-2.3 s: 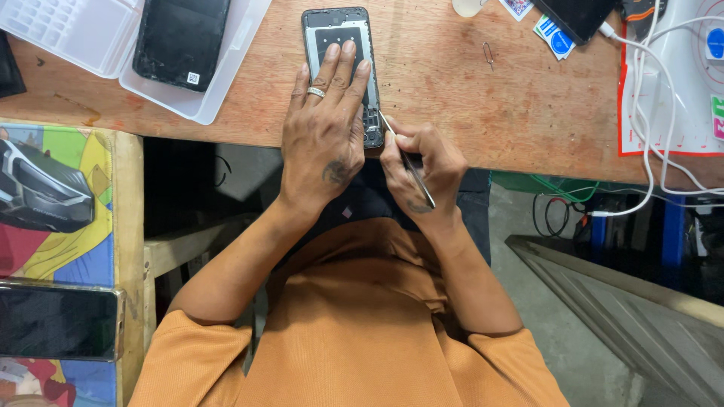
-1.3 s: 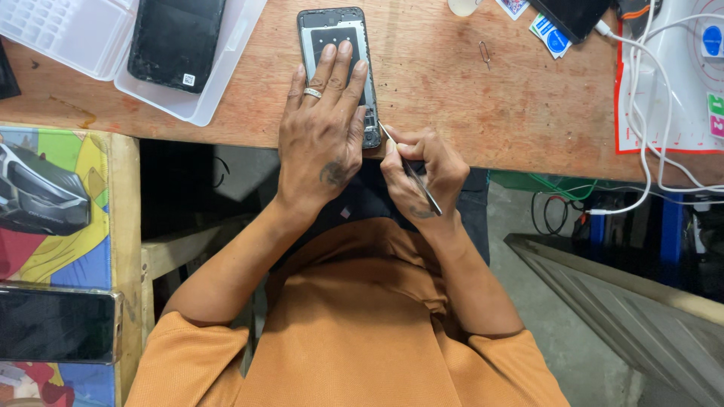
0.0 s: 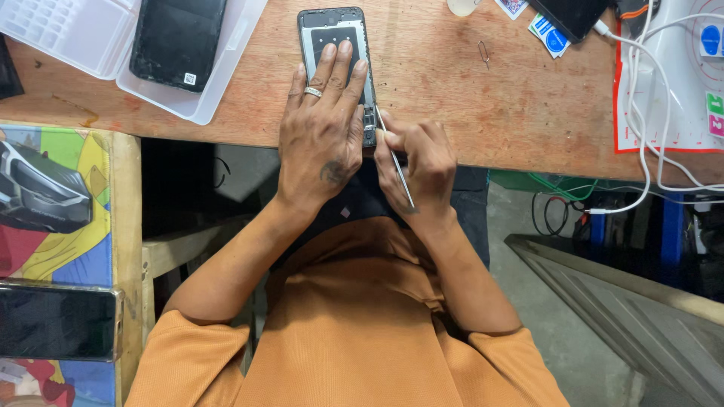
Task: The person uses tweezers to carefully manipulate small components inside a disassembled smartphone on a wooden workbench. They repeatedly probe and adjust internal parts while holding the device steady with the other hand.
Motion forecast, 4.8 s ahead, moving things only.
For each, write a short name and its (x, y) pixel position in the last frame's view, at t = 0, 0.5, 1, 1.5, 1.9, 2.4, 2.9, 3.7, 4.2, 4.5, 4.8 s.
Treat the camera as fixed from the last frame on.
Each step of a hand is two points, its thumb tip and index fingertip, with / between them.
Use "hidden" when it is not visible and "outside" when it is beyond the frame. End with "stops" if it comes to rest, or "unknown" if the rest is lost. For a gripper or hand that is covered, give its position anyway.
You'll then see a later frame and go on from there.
metal tweezers: (395, 158) (437, 149) (443, 147) (474, 152) (487, 142) (415, 145) (409, 154) (397, 147) (408, 157) (403, 155) (401, 149)
left hand: (359, 109)/(361, 61) (363, 112)/(370, 66) (388, 93)/(374, 93) (425, 125)/(402, 127) (433, 236)/(418, 210) (360, 102)/(362, 59) stops
right hand: (381, 133)/(394, 142) (418, 126)/(430, 135) (422, 124)/(434, 131) (452, 138)/(467, 138) (467, 122)/(480, 125) (385, 126)/(398, 116) (391, 133)/(399, 133) (383, 126)/(390, 130) (392, 139)/(401, 140) (386, 133)/(395, 136) (385, 126)/(392, 130)

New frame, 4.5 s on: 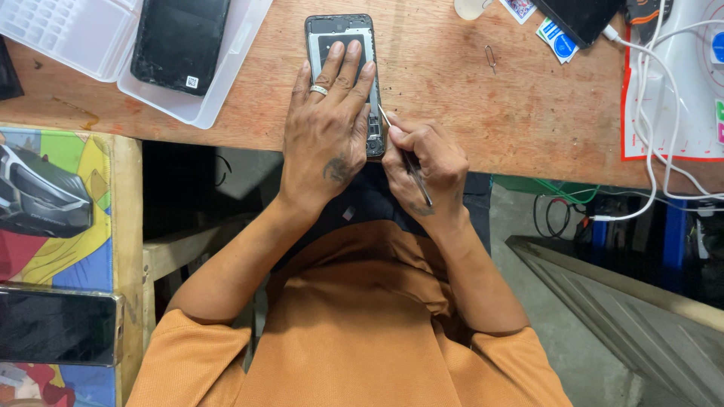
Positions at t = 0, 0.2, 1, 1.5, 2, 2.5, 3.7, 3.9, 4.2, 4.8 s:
metal tweezers: (406, 156) (405, 151) (403, 154) (405, 160) (402, 148) (398, 143) (394, 129) (401, 122) (410, 138) (400, 129)
left hand: (368, 106)/(369, 63) (367, 107)/(369, 63) (365, 107)/(367, 65) (365, 106)/(367, 64) (365, 106)/(368, 63) (365, 105)/(368, 63) (363, 107)/(366, 63) (364, 106)/(355, 48) (364, 107)/(360, 53) (364, 106)/(362, 57)
right hand: (390, 134)/(398, 137) (389, 128)/(395, 131) (389, 133)/(398, 138) (391, 134)/(398, 139) (389, 127)/(396, 128) (385, 125)/(391, 125) (382, 109)/(384, 104) (385, 104)/(391, 98) (392, 117)/(398, 112) (385, 114)/(390, 110)

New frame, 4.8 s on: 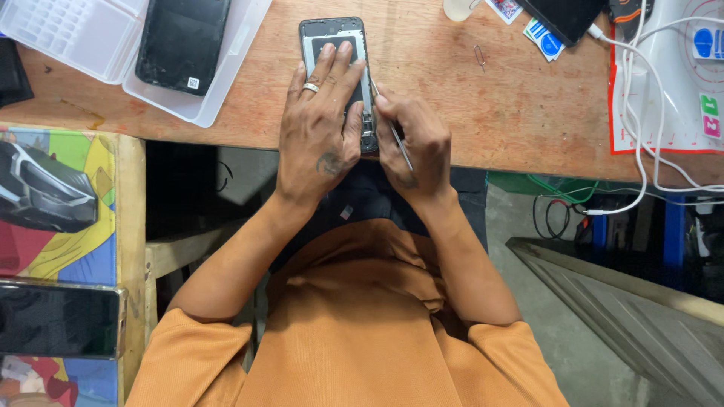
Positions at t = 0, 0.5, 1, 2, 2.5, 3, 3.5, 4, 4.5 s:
metal tweezers: (391, 127) (391, 141) (385, 125) (434, 124) (439, 125) (435, 134) (396, 170) (388, 161) (393, 171)
left hand: (356, 106)/(353, 58) (357, 107)/(348, 58) (355, 106)/(347, 56) (359, 114)/(359, 73) (378, 79)/(367, 84) (374, 65)/(353, 85) (356, 116)/(357, 67) stops
right hand: (377, 112)/(381, 109) (378, 123)/(386, 124) (373, 108)/(378, 104) (415, 107)/(421, 102) (425, 113)/(431, 109) (415, 119)/(421, 115) (382, 149)/(390, 150) (378, 141)/(382, 138) (383, 142)/(388, 143)

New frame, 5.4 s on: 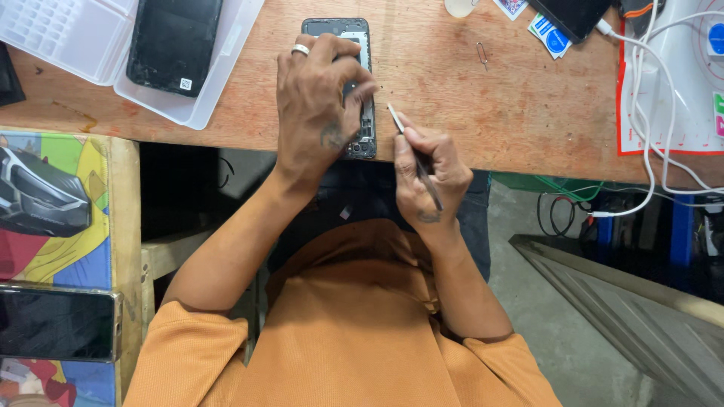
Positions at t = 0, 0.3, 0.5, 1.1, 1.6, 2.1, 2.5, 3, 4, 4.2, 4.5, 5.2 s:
metal tweezers: (414, 155) (399, 168) (397, 168) (389, 157) (399, 165) (430, 168) (418, 166) (395, 164) (402, 151) stops
left hand: (373, 78)/(365, 79) (362, 89)/(361, 74) (362, 96)/(364, 76) (364, 95)/(365, 76) (365, 94)/(364, 76) (382, 108)/(363, 83) (384, 87)/(366, 80) (377, 82)/(365, 78) (363, 84)/(363, 76) stops
right hand: (401, 136)/(407, 137) (386, 146)/(393, 149) (387, 144)/(393, 146) (383, 132)/(388, 134) (388, 141)/(395, 146) (416, 145)/(421, 149) (407, 143)/(410, 148) (384, 143)/(391, 145) (389, 127)/(394, 131) stops

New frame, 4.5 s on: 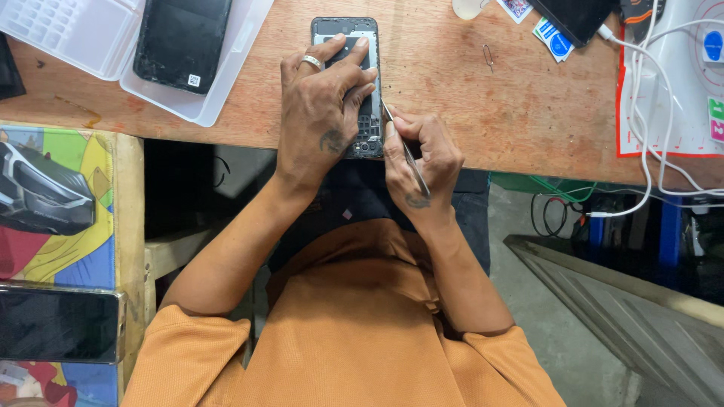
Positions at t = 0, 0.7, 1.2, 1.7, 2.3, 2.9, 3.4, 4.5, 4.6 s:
metal tweezers: (405, 148) (404, 150) (399, 143) (402, 146) (407, 147) (400, 137) (435, 139) (431, 144) (422, 146)
left hand: (373, 85)/(371, 75) (370, 84)/(370, 75) (371, 85)/(371, 76) (370, 84)/(371, 73) (369, 85)/(370, 74) (372, 85)/(373, 73) (385, 102)/(382, 89) (396, 69)/(369, 72) (396, 61)/(361, 72)
right hand: (392, 124)/(397, 126) (393, 126)/(399, 130) (391, 121)/(395, 123) (392, 121)/(397, 124) (394, 124)/(399, 125) (386, 119)/(392, 115) (420, 120)/(424, 123) (415, 126)/(420, 126) (406, 128)/(413, 128)

